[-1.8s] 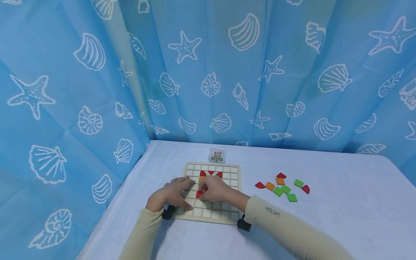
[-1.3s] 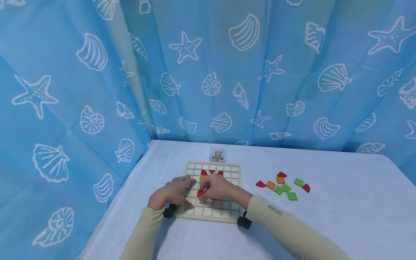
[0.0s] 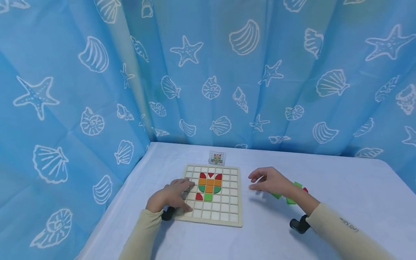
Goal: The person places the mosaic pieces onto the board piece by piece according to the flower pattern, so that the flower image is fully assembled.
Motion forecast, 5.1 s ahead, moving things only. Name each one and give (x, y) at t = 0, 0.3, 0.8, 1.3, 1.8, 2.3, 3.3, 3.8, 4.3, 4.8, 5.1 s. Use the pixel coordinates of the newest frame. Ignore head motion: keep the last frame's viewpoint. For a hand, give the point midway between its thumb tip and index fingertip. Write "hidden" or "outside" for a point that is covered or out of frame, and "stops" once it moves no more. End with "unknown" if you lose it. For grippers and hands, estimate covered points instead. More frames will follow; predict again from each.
green square tile: (291, 201) (291, 201) (291, 201) (290, 199) (290, 198) (290, 198) (271, 193) (237, 176) (214, 178) (200, 187) (195, 191)
right hand: (250, 180) (266, 183) (282, 192) (284, 197) (285, 199) (285, 199) (267, 189) (237, 173) (216, 175) (204, 181) (199, 186)

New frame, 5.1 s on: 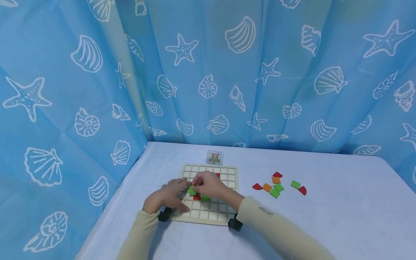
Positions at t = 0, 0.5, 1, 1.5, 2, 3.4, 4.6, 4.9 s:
right hand: (196, 186) (194, 192) (192, 193) (193, 188) (207, 185) (240, 170) (265, 170) (265, 172)

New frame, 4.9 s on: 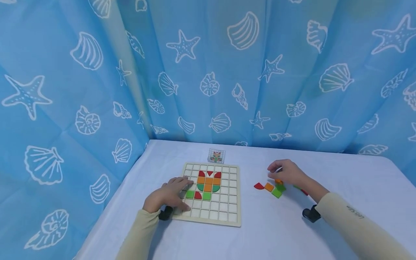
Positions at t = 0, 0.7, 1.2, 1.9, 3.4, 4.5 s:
red quarter-circle tile: (259, 186) (258, 184) (258, 178) hidden (216, 195) (215, 196)
right hand: (267, 172) (257, 185) (255, 179) (244, 175) (218, 190) (218, 195)

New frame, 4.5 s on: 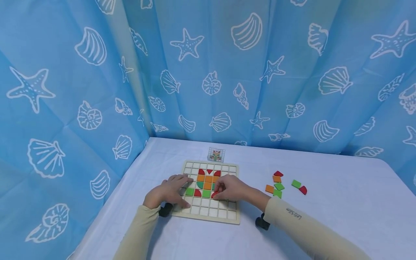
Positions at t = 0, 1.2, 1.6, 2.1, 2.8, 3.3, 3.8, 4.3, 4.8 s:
right hand: (217, 193) (223, 186) (236, 186) (254, 187) (282, 180) (297, 181) stops

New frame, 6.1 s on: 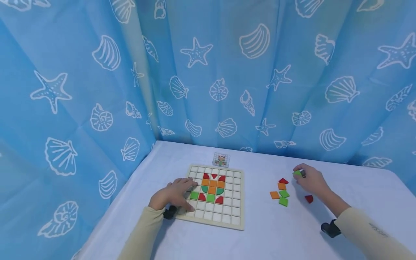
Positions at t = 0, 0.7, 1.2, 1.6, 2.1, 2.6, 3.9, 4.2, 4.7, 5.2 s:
green square tile: (298, 173) (260, 174) (240, 186) (230, 195) (227, 201) stops
right hand: (293, 172) (259, 171) (240, 182) (232, 190) (230, 198) (229, 198) (251, 189) (266, 189) (281, 197) (280, 200)

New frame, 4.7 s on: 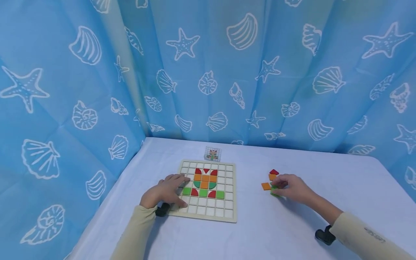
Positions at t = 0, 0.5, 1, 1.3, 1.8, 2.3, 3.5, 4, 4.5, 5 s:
green square tile: (274, 192) (275, 192) (275, 191) (274, 190) (266, 185) (246, 182) (203, 196) (202, 201) stops
right hand: (272, 188) (271, 191) (272, 191) (271, 191) (264, 181) (246, 177) (206, 191) (206, 196) (206, 198) (211, 191)

